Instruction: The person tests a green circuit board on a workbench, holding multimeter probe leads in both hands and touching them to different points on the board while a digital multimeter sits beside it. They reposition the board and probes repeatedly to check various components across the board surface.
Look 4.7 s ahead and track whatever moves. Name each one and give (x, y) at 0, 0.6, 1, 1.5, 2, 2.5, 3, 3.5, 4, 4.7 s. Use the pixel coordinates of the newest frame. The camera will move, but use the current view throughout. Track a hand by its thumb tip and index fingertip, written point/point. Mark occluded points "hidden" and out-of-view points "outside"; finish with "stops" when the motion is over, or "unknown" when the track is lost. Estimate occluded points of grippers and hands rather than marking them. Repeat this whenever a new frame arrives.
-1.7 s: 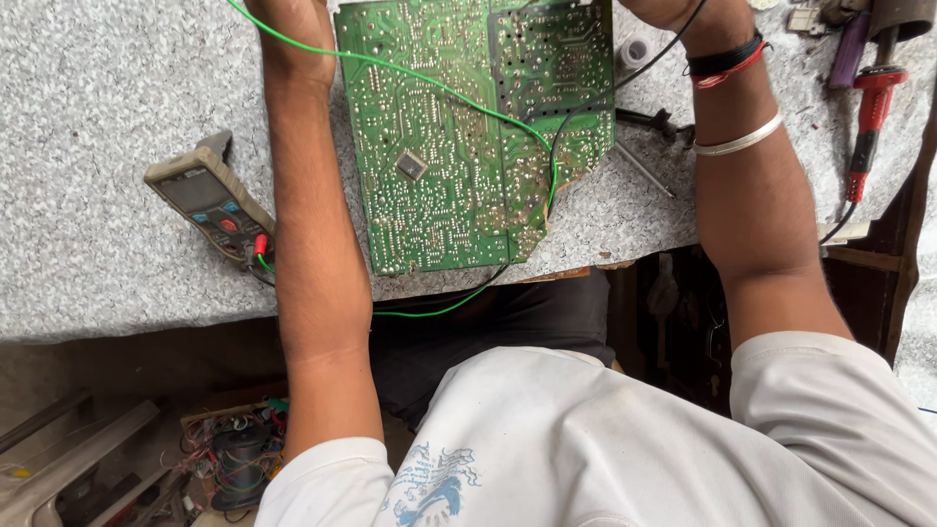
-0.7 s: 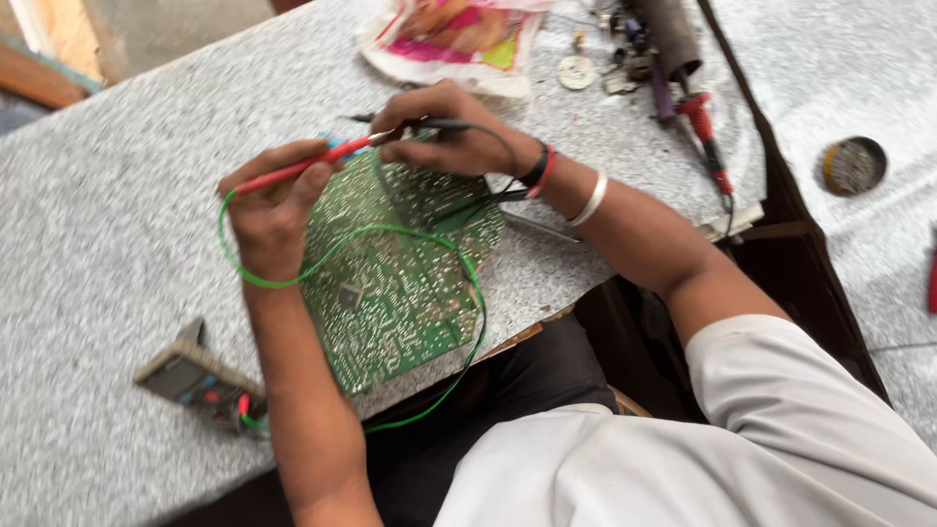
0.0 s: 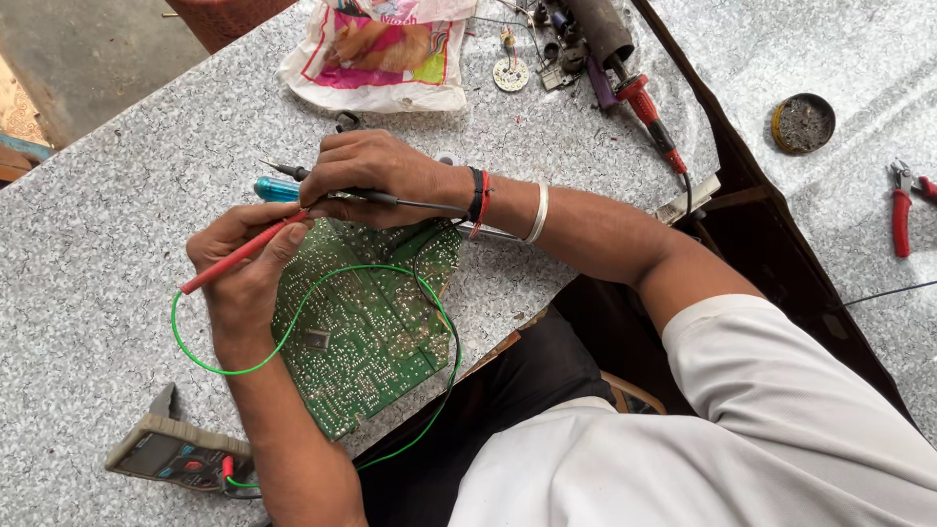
left hand: (303, 226)/(290, 206) (308, 224)/(293, 206) (308, 223)/(298, 205) (307, 218)/(298, 201) (302, 221)/(296, 206) (304, 221)/(297, 205) (309, 224)/(303, 209) (316, 229)/(310, 215) stops

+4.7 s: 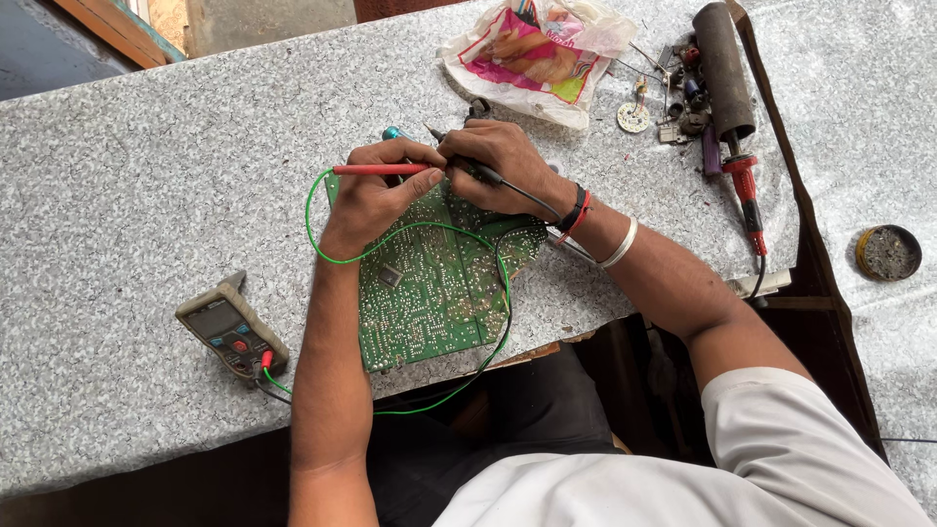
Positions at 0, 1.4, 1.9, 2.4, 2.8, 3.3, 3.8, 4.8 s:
red multimeter probe with green lead: (385, 170) (384, 165) (312, 136) (347, 144) (375, 155) (371, 172) (386, 173) (387, 175)
black multimeter probe with black lead: (466, 157) (465, 155) (554, 83) (502, 131) (489, 166) (468, 164) (455, 165) (462, 165)
left hand: (441, 178)/(440, 165) (439, 173)/(436, 161) (359, 117)/(359, 111) (393, 141)/(395, 122) (407, 153)/(423, 152) (385, 152)/(419, 155) (409, 158)/(429, 160) (408, 162)/(432, 155)
right hand: (456, 172)/(450, 160) (453, 167)/(443, 156) (530, 57)/(488, 73) (459, 125)/(460, 108) (450, 168)/(440, 156) (446, 179)/(440, 150) (440, 181)/(436, 145) (444, 182)/(442, 141)

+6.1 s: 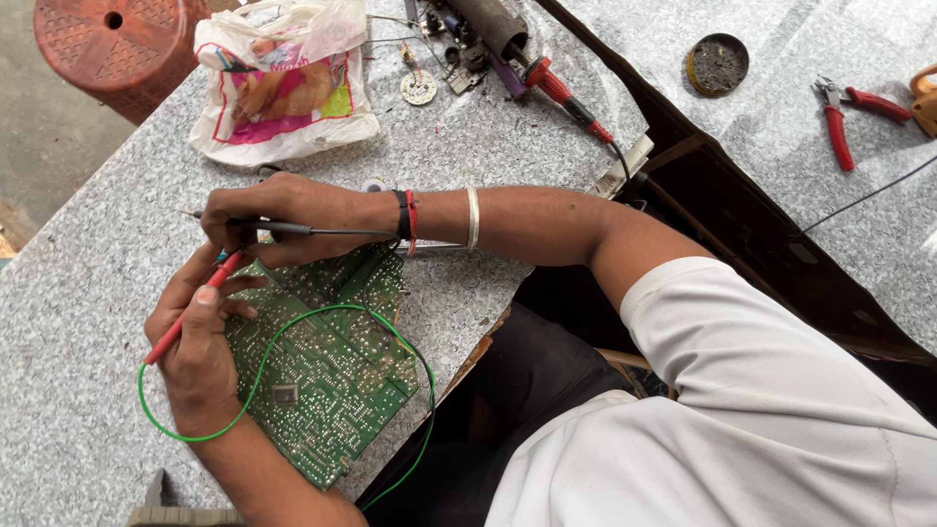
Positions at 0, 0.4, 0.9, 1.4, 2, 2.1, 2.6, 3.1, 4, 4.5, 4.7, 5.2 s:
red multimeter probe with green lead: (195, 307) (195, 305) (193, 308) (191, 310) (188, 309) (188, 310) (194, 307) (186, 311) (192, 316) (182, 321) stops
left hand: (210, 287)/(216, 243) (201, 286)/(215, 243) (202, 285)/(220, 243) (205, 285)/(223, 243) (193, 292)/(214, 245) (193, 292)/(214, 244) (199, 288)/(218, 242) (191, 297)/(213, 245) (202, 296)/(215, 248) (197, 306)/(207, 268) stops

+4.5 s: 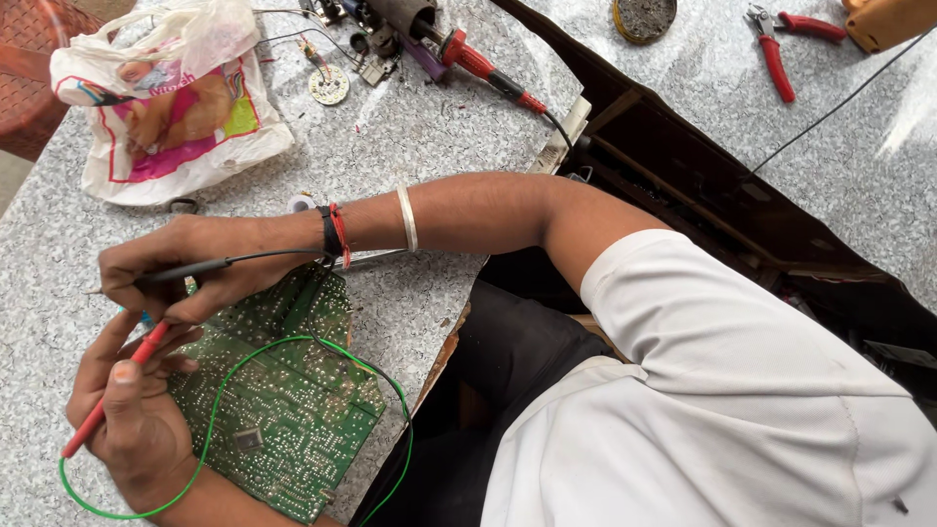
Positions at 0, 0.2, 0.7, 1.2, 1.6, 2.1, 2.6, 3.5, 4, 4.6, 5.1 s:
black multimeter probe with black lead: (165, 275) (168, 276) (167, 280) (163, 277) (164, 280) (165, 279) (166, 279) (163, 277) (154, 289) (157, 313) (171, 303)
left hand: (129, 369)/(136, 322) (130, 371)/(136, 325) (126, 364)/(135, 317) (127, 361)/(133, 314) (130, 361)/(136, 312) (141, 355)/(142, 310) (136, 356)/(133, 303) (126, 357)/(131, 301) (72, 383)/(138, 307) (70, 396)/(157, 311) (62, 393)/(147, 312)
right hand: (177, 323)/(150, 303) (179, 322)/(156, 301) (176, 325)/(154, 302) (169, 335)/(151, 306) (171, 330)/(147, 306) (168, 341)/(148, 306) (170, 338)/(149, 309) (172, 347)/(144, 313) (160, 329)/(132, 313) (180, 333)/(126, 330) (175, 333)/(132, 329)

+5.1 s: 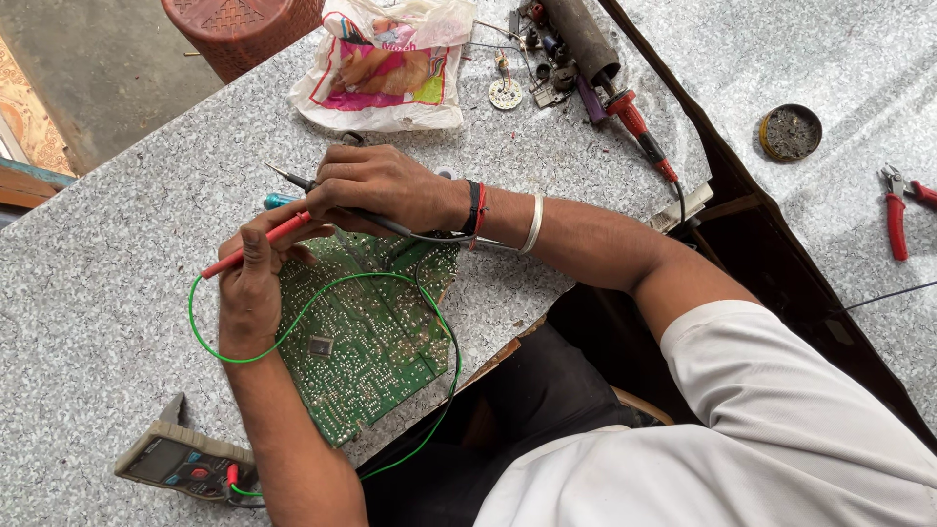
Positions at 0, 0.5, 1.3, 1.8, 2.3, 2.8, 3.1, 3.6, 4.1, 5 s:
red multimeter probe with green lead: (258, 244) (257, 242) (259, 251) (247, 253) (242, 253) (242, 255) (228, 258) (236, 255) (255, 249) (257, 244)
black multimeter probe with black lead: (341, 202) (346, 191) (345, 181) (330, 186) (330, 198) (331, 201) (324, 203) (326, 203) (339, 197) (341, 192)
left hand: (244, 230)/(305, 206) (239, 229)/(302, 201) (278, 235)/(300, 206) (263, 239)/(273, 219) (254, 241)/(270, 229) (249, 240)/(272, 227) (236, 249)/(258, 237) (243, 243)/(265, 232) (264, 227)/(294, 210) (264, 222)/(303, 209)
right hand: (329, 227)/(309, 207) (321, 224)/(317, 200) (316, 224)/(317, 191) (315, 225)/(308, 196) (317, 231)/(308, 206) (316, 239)/(304, 212) (310, 237)/(302, 212) (314, 233)/(305, 211) (318, 231)/(309, 204) (336, 224)/(312, 202)

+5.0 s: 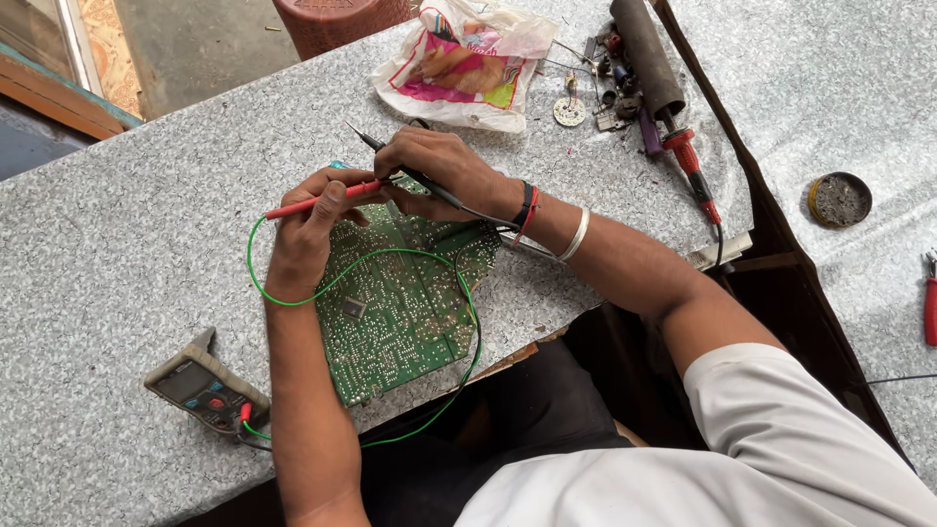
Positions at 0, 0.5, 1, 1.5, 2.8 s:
red multimeter probe with green lead: (325, 201) (316, 205) (305, 192) (304, 192) (317, 187)
black multimeter probe with black lead: (410, 170) (405, 181) (406, 164) (408, 151) (413, 149)
left hand: (338, 181)/(371, 179) (342, 196)/(357, 183) (307, 193)/(320, 183) (309, 192)/(319, 182) (327, 189)/(336, 170)
right hand: (398, 198)/(383, 172) (381, 203)/(380, 177) (381, 187)/(381, 167) (376, 176)/(382, 156) (380, 175)/(384, 152)

